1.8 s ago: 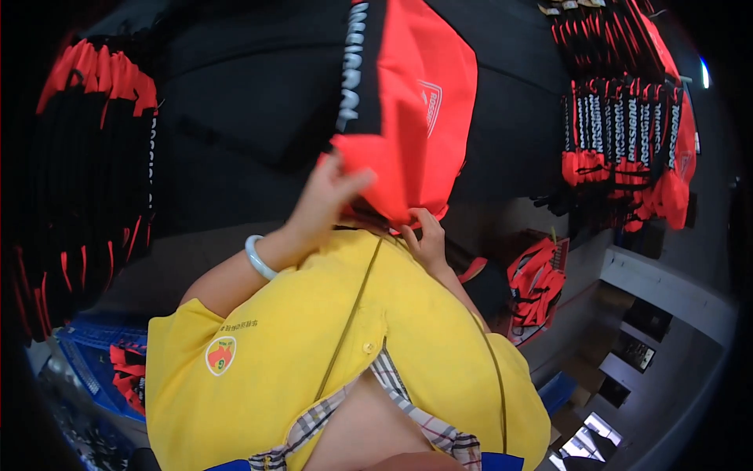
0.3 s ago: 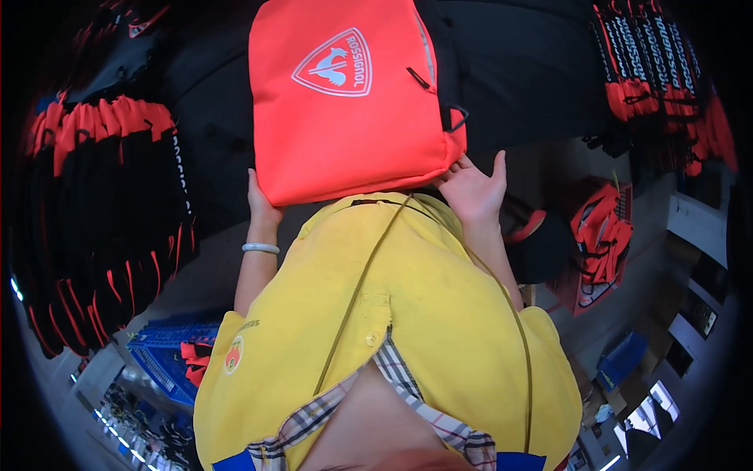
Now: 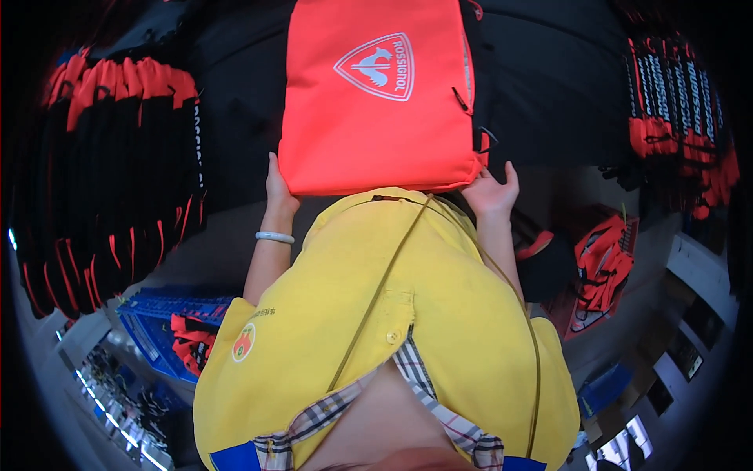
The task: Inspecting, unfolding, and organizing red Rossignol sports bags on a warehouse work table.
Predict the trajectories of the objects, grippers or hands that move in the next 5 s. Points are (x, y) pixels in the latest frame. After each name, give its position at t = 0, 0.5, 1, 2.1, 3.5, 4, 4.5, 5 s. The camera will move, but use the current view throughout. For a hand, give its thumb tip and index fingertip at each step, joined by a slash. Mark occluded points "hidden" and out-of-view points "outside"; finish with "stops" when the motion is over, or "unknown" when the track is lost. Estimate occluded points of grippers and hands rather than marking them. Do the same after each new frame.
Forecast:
red and black Rossignol bag: (382, 92) (389, 87) (396, 68) (421, 91) (421, 107) (433, 106) (425, 101) (415, 106)
left hand: (271, 153)/(294, 146) (293, 158)/(312, 152) (382, 201)/(355, 211) (322, 169)/(309, 152) (310, 174)/(305, 156) (309, 171)/(302, 155) (291, 150)/(285, 135) (302, 138)/(272, 110)
right hand: (508, 160)/(472, 150) (511, 156)/(496, 165) (535, 9)/outside (554, 65)/(548, 73) (545, 134)/(526, 106) (525, 137)/(519, 109) (498, 143)/(506, 111) (509, 136)/(512, 105)

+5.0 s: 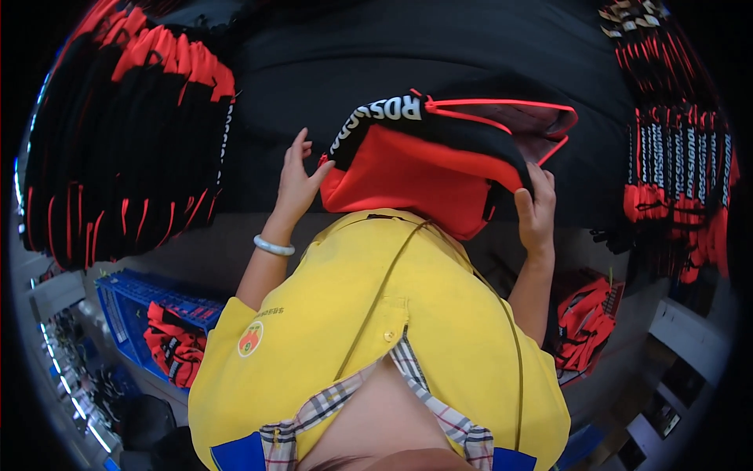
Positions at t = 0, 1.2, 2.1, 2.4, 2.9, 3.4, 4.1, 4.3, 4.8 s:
red and black Rossignol bag: (435, 153) (445, 147) (439, 164) (429, 165) (433, 164) (410, 147) (340, 144) (335, 145) (341, 140)
left hand: (327, 163)/(305, 130) (341, 175)/(334, 158) (338, 182)/(334, 163) (325, 183)/(324, 175) (314, 167)/(308, 153) (345, 124)/(348, 70) (196, 91)/(192, 92) (211, 100)/(201, 92) (320, 157)/(316, 138)
right hand: (512, 189)/(517, 164) (535, 180)/(530, 170) (567, 179)/(552, 166) (578, 169)/(559, 155) (538, 180)/(543, 158) (391, 220)/(392, 190) (440, 235)/(447, 217) (425, 231)/(421, 204) (400, 216)/(390, 192)

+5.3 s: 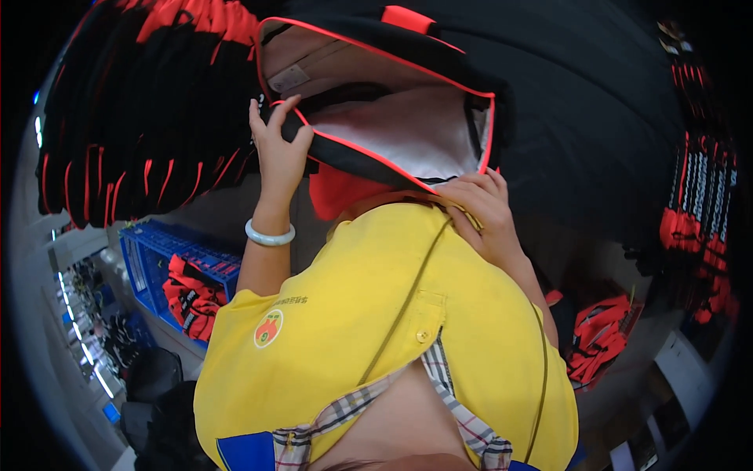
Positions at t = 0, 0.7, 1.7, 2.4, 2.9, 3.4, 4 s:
red and black Rossignol bag: (382, 118) (409, 126) (447, 134) (451, 136) (456, 148) (460, 154) (457, 159)
left hand: (308, 127)/(297, 100) (315, 155)/(324, 122) (400, 202)/(439, 147) (436, 188)/(427, 111) (441, 191)/(446, 124) (439, 184)/(448, 133) (439, 189)/(450, 135)
right hand: (452, 209)/(443, 194) (476, 178)/(479, 159) (399, 66)/(400, 44) (451, 178)/(462, 168) (460, 181)/(469, 179) (453, 181)/(465, 179) (454, 182)/(459, 187)

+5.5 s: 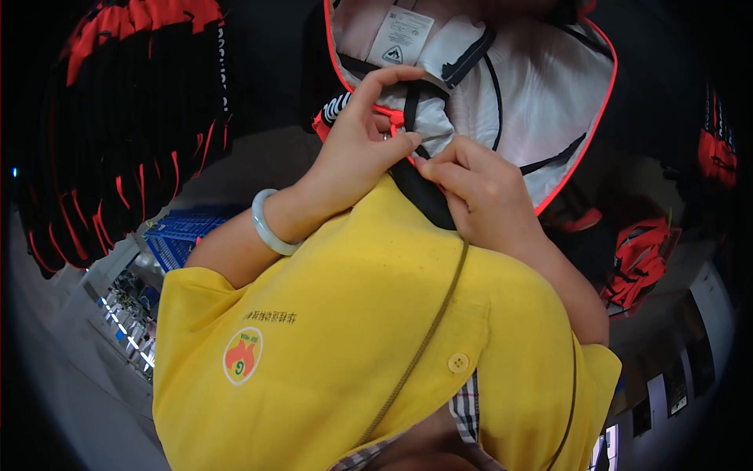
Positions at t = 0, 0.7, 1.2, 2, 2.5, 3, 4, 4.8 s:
red and black Rossignol bag: (465, 88) (448, 71) (441, 55) (542, 23) (593, 39) (592, 38) (604, 97) (524, 78)
left hand: (418, 145)/(418, 78) (395, 134)/(387, 68) (369, 133)/(334, 90) (473, 63)/(440, 34) (547, 114)/(534, 25) (447, 25)/outside (516, 143)/(574, 137) (476, 56)/(505, 86)
right hand: (447, 178)/(433, 170) (425, 192)/(445, 125) (567, 124)/(550, 86) (470, 146)/(504, 88) (607, 138)/(613, 118) (649, 181)/(644, 163) unknown

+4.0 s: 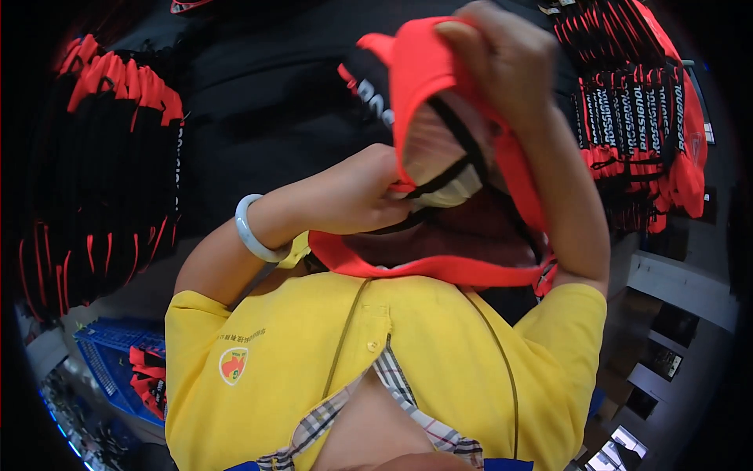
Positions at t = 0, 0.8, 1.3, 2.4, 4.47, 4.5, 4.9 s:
red and black Rossignol bag: (447, 159) (410, 166) (438, 173) (440, 182) (426, 191) stops
left hand: (409, 201)/(440, 187) (381, 159)/(400, 176) (415, 188)/(419, 204) (416, 197)/(421, 208) (400, 222)/(396, 200) (402, 222)/(397, 201) (396, 223)/(395, 207)
right hand: (438, 25)/(461, 24) (420, 166)/(426, 155) (427, 212)/(439, 224) (433, 218)/(432, 225) (407, 222)/(412, 217) stops

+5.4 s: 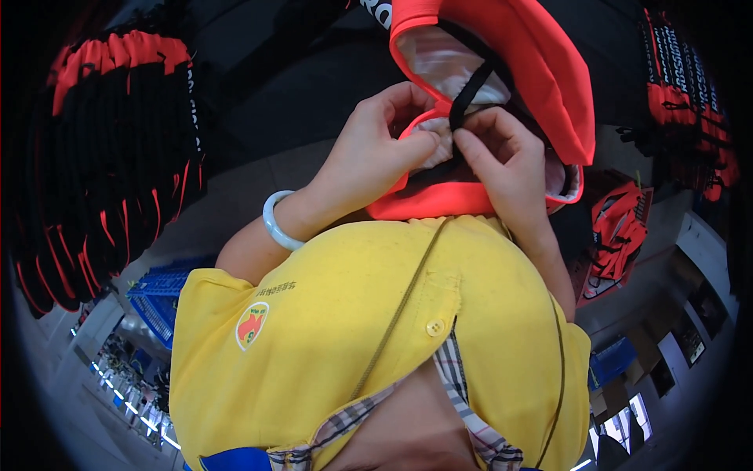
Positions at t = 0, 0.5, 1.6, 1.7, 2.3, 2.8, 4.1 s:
red and black Rossignol bag: (482, 97) (479, 98) outside outside outside (387, 7) (210, 63)
left hand: (450, 130)/(444, 117) (449, 107)/(438, 90) (405, 80)/(464, 52) (390, 81)/(439, 48) (380, 58)/(361, 56) (352, 69)/(339, 71) (214, 21)/(159, 57)
right hand: (455, 139)/(460, 133) (441, 154)/(456, 146) (458, 54)/(450, 37) (449, 57)/(442, 40) (531, 86)/(527, 89) (453, 98)/(453, 72) (361, 98)/(374, 26)

